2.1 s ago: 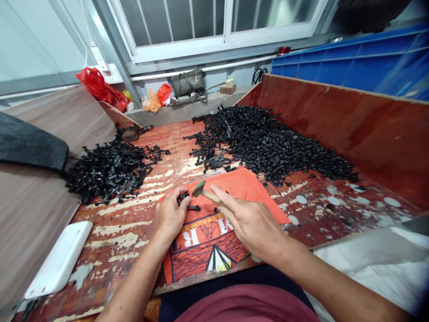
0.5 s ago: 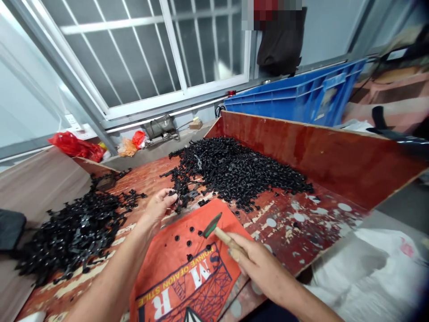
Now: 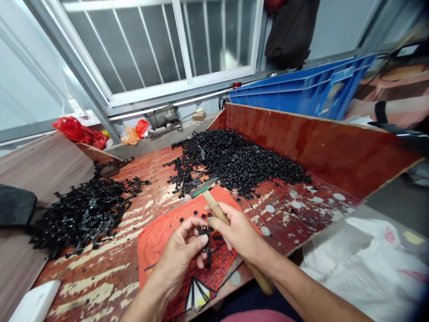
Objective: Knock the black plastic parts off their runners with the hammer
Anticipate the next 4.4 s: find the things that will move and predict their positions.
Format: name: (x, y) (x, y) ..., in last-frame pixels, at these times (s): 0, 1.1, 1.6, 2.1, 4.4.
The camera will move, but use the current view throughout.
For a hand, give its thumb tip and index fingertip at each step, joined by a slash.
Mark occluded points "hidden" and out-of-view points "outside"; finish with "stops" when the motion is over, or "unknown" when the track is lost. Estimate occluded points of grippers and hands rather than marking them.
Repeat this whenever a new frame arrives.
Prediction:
small hammer with green head and wooden handle: (222, 216) (217, 234) (232, 233) (229, 232) (199, 213)
black plastic runner with parts: (205, 243) (197, 253) (168, 222) (173, 229) (176, 228)
left hand: (211, 234)/(205, 227) (193, 248)/(191, 256) (167, 217)/(178, 222) (173, 221)/(173, 233) (176, 222)/(171, 234)
right hand: (210, 219)/(210, 218) (203, 240)/(200, 236) (226, 243)/(220, 236) (224, 243)/(218, 237) (199, 216)/(188, 204)

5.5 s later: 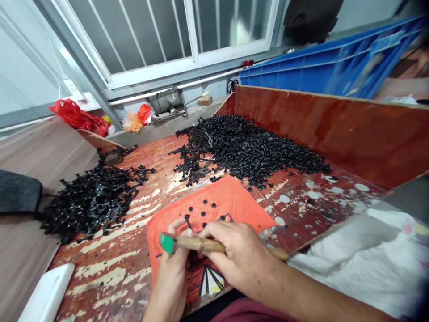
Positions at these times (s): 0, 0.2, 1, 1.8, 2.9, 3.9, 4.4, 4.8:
small hammer with green head and wooden handle: (206, 245) (209, 240) (247, 230) (243, 230) (226, 226) (225, 227) (224, 226) (236, 214)
black plastic runner with parts: (191, 235) (198, 257) (190, 222) (192, 225) (193, 226) (193, 227) (194, 225) (182, 221)
left hand: (192, 230)/(191, 223) (207, 258)/(207, 243) (194, 221)/(191, 233) (198, 220)/(194, 233) (199, 222)/(194, 238) (198, 223)/(197, 237) (198, 223)/(196, 236) (181, 221)/(181, 201)
right hand: (205, 245)/(202, 248) (214, 244)/(212, 249) (251, 240)/(233, 219) (248, 237)/(231, 222) (233, 234)/(214, 215) (232, 232)/(216, 214) (231, 231)/(215, 212) (240, 220)/(222, 204)

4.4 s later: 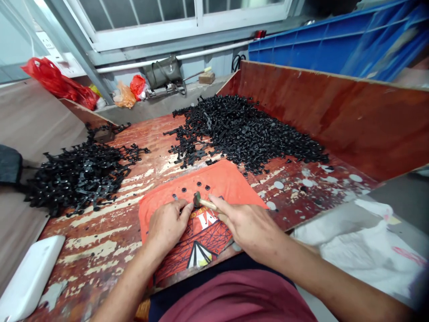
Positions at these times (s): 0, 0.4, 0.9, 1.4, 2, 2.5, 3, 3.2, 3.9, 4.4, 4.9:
small hammer with green head and wooden handle: (216, 208) (228, 198) (230, 192) (224, 188) (219, 191) (219, 191) (207, 182) (201, 186) (200, 177) stops
black plastic runner with parts: (186, 207) (174, 203) (158, 193) (161, 198) (177, 196) (178, 197) (178, 195) (178, 197) (177, 198) (176, 200) (182, 176)
left hand: (190, 206)/(188, 218) (172, 202)/(174, 183) (154, 190)/(158, 193) (159, 189)/(159, 200) (177, 188)/(175, 200) (177, 188)/(176, 200) (180, 187)/(176, 200) (178, 188)/(177, 201) (176, 189)/(176, 203) (176, 190)/(176, 203) (174, 165)/(173, 162)
right hand: (222, 214)/(208, 195) (233, 203)/(216, 187) (232, 195)/(217, 184) (226, 192)/(213, 180) (224, 194)/(210, 183) (223, 195)/(210, 183) (210, 186)/(196, 174) (203, 189)/(190, 178) (204, 183)/(191, 167) (204, 180)/(191, 169) (198, 193)/(199, 188)

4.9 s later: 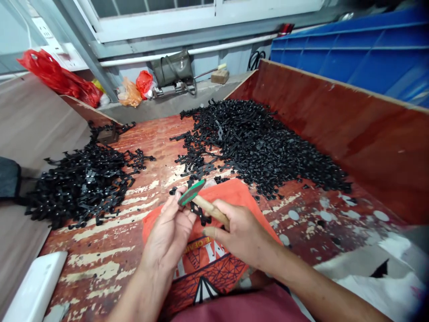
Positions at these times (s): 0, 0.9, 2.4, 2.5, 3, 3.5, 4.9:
small hammer with green head and wooden handle: (214, 212) (243, 214) (240, 223) (241, 223) (239, 223) (231, 222) (243, 213)
black plastic runner with parts: (193, 207) (184, 221) (200, 224) (200, 224) (200, 225) (200, 222) (196, 204)
left hand: (185, 193)/(184, 190) (196, 222)/(193, 220) (208, 217)/(201, 217) (207, 217)/(200, 218) (209, 218)/(202, 217) (206, 218)/(200, 215) (206, 200)/(194, 193)
right hand: (209, 228)/(212, 223) (241, 223)/(241, 228) (241, 231)/(247, 236) (241, 231)/(248, 237) (240, 230)/(238, 232) (235, 226)/(221, 209) (245, 216)/(233, 200)

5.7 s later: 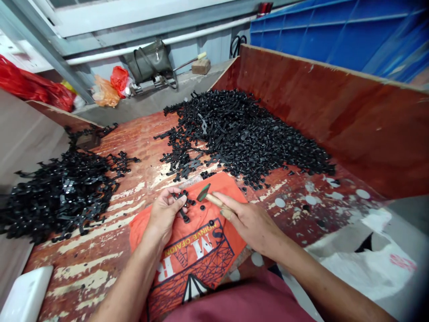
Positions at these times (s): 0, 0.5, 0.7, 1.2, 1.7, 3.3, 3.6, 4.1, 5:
small hammer with green head and wooden handle: (221, 205) (220, 205) (221, 205) (220, 206) (218, 201) (232, 206) (233, 207) (233, 206) (231, 199)
black plastic runner with parts: hidden hidden hidden hidden hidden hidden (194, 162) (181, 160) (201, 205)
left hand: (190, 197)/(180, 192) (192, 196)/(182, 192) (191, 197)/(181, 193) (192, 197)/(182, 193) (192, 196)/(183, 192) (117, 167)/(115, 162) (190, 167)/(195, 160) (183, 159)/(176, 160) (206, 212)/(210, 209)
right hand: (225, 209)/(211, 194) (224, 208)/(212, 193) (224, 209)/(212, 194) (223, 209)/(211, 194) (223, 206)/(207, 191) (235, 213)/(229, 213) (235, 214)/(235, 219) (235, 213)/(232, 216) (222, 208)/(218, 205)

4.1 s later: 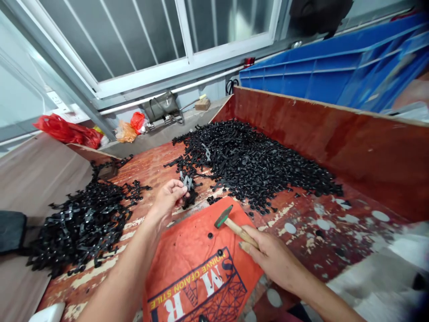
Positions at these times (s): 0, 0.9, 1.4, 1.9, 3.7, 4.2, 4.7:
small hammer with green head and wooden handle: (240, 233) (236, 226) (233, 224) (216, 233) (235, 236) (235, 235) (229, 236)
black plastic runner with parts: (188, 188) (208, 233) (213, 251) (212, 260) (202, 233) (200, 232) (197, 231)
left hand: (190, 188)/(184, 188) (213, 240)/(217, 237) (205, 249)/(212, 235) (205, 263)/(209, 249) (205, 232)/(204, 242) (206, 231)/(205, 241) (203, 229)/(204, 238)
right hand: (243, 241)/(240, 244) (228, 236)/(225, 232) (232, 241)/(228, 241) (214, 244)/(215, 247) (238, 244)/(244, 251) (238, 243)/(241, 251) (235, 244)/(219, 226)

